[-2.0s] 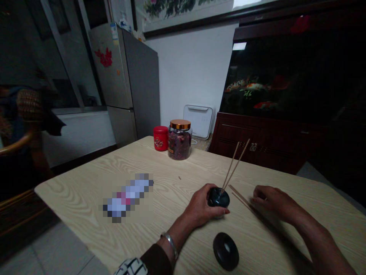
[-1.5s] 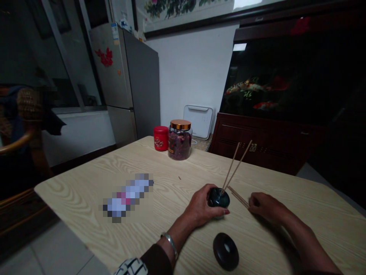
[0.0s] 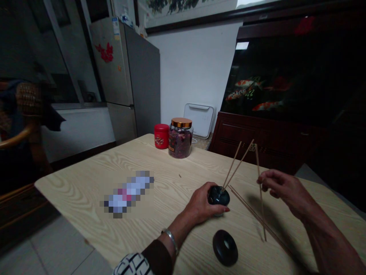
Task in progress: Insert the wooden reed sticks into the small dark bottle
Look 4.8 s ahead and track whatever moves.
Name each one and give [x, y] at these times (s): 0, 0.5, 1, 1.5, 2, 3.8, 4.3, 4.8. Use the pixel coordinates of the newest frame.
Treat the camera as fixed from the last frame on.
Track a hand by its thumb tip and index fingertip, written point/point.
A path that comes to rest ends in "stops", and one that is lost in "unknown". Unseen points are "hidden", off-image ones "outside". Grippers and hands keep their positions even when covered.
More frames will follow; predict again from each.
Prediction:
wooden reed stick: [261, 191] [277, 158] [241, 164] [245, 166] stops
wooden reed stick: hidden hidden hidden hidden [257, 196] [243, 165] stops
right hand: [258, 178]/[259, 181] [270, 161]/[277, 159] [236, 180]/[237, 182] [251, 209]/[250, 209] [255, 194]/[259, 198] unknown

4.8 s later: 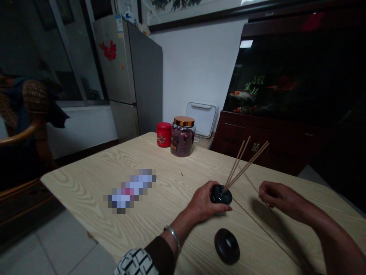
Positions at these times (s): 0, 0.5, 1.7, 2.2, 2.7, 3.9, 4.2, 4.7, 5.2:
small dark glass bottle: [221, 197] [221, 197] [221, 197] [220, 197] [221, 197] [227, 177] stops
wooden reed stick: [261, 196] [285, 159] hidden hidden hidden hidden hidden hidden hidden
wooden reed stick: [266, 232] [266, 232] [249, 207] [292, 164] [262, 161] hidden hidden hidden hidden
left hand: [232, 211]/[222, 188] [233, 211]/[222, 188] [233, 211]/[222, 189] [233, 211]/[222, 188] [233, 211]/[222, 188] [224, 205]/[214, 178] [218, 195]/[217, 186] [228, 160]/[224, 115] [219, 177]/[210, 130]
right hand: [259, 195]/[264, 200] [279, 161]/[282, 163] [255, 211]/[254, 211] [291, 165]/[293, 160] [254, 166]/[257, 164] [225, 174]/[227, 169] [234, 182]/[236, 180] outside outside

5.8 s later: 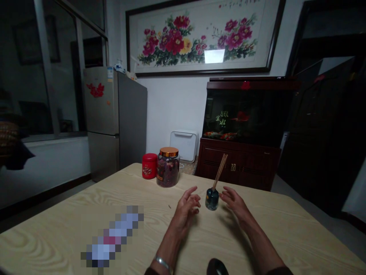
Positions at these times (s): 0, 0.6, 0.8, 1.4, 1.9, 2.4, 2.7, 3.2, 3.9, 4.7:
small dark glass bottle: [212, 199] [210, 216] [211, 221] [210, 222] [210, 221] [210, 221] [211, 221] [211, 221] [211, 221] [210, 224]
round dark lid: [217, 268] [217, 268] [217, 268] [217, 268] [223, 238] [212, 205] [214, 205] [214, 206] [213, 205] [212, 216]
bunch of wooden reed sticks: [220, 170] [220, 180] [241, 174] [238, 226] [233, 231] stops
left hand: [198, 199]/[197, 188] [217, 235]/[207, 201] [215, 235]/[210, 208] stops
right hand: [221, 192]/[223, 186] [209, 196]/[207, 196] [230, 176]/[226, 182] [243, 232]/[241, 229] [219, 247]/[213, 223] [212, 207]/[217, 201] [211, 210]/[213, 196] [210, 208]/[209, 196] [213, 212]/[209, 197] [229, 221]/[228, 206]

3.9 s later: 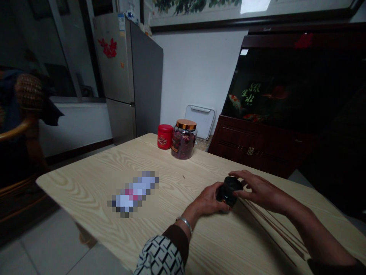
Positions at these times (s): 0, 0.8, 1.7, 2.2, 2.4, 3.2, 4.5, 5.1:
round dark lid: [233, 184] [229, 193] [234, 178] [242, 181] [244, 181] [231, 185] stops
right hand: [235, 191]/[229, 176] [250, 202]/[249, 187] [236, 177]/[233, 171] [239, 183]/[236, 171] [246, 185]/[235, 172] [237, 191]/[226, 181] [233, 191]/[229, 167] [229, 193]/[226, 181]

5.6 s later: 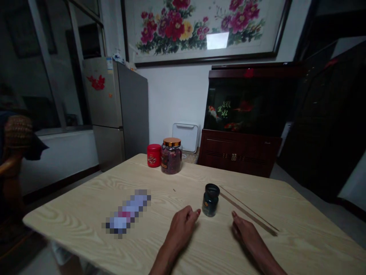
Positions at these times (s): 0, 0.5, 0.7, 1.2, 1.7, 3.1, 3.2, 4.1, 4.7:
round dark lid: [212, 190] [212, 190] [212, 190] [212, 190] [212, 190] [212, 191] [211, 190] [234, 200] [208, 230]
left hand: [200, 210]/[194, 219] [197, 136]/[205, 167] [193, 142]/[200, 171] [188, 167]/[192, 191] [216, 210]/[211, 192] [215, 211]/[212, 195] [215, 211]/[211, 196] [215, 210]/[211, 194] [215, 209]/[211, 192]
right hand: [234, 208]/[237, 228] [297, 135]/[278, 166] [290, 142]/[275, 171] [259, 170]/[254, 193] [206, 191]/[213, 188] [207, 195]/[209, 183] [209, 194]/[210, 187] [227, 201]/[232, 192] [225, 208]/[226, 209]

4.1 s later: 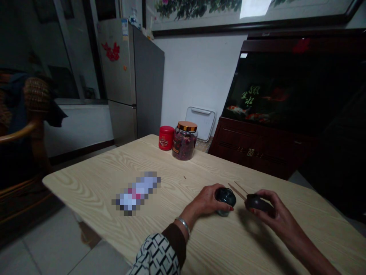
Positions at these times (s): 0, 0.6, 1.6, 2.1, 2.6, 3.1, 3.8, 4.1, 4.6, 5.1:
round dark lid: [259, 205] [222, 230] stops
wooden reed stick: hidden hidden [268, 162] [261, 161] [241, 165] [235, 165] stops
wooden reed stick: hidden hidden hidden hidden hidden hidden hidden [252, 199] [280, 162] [246, 168]
right hand: [252, 206]/[257, 195] [246, 212]/[247, 213] [266, 173]/[265, 172] [252, 170]/[251, 168] [235, 179]/[233, 180] [255, 189]/[253, 193] [254, 205]/[253, 206] [255, 200]/[256, 203] [271, 167]/[272, 168] [242, 176]/[241, 179]

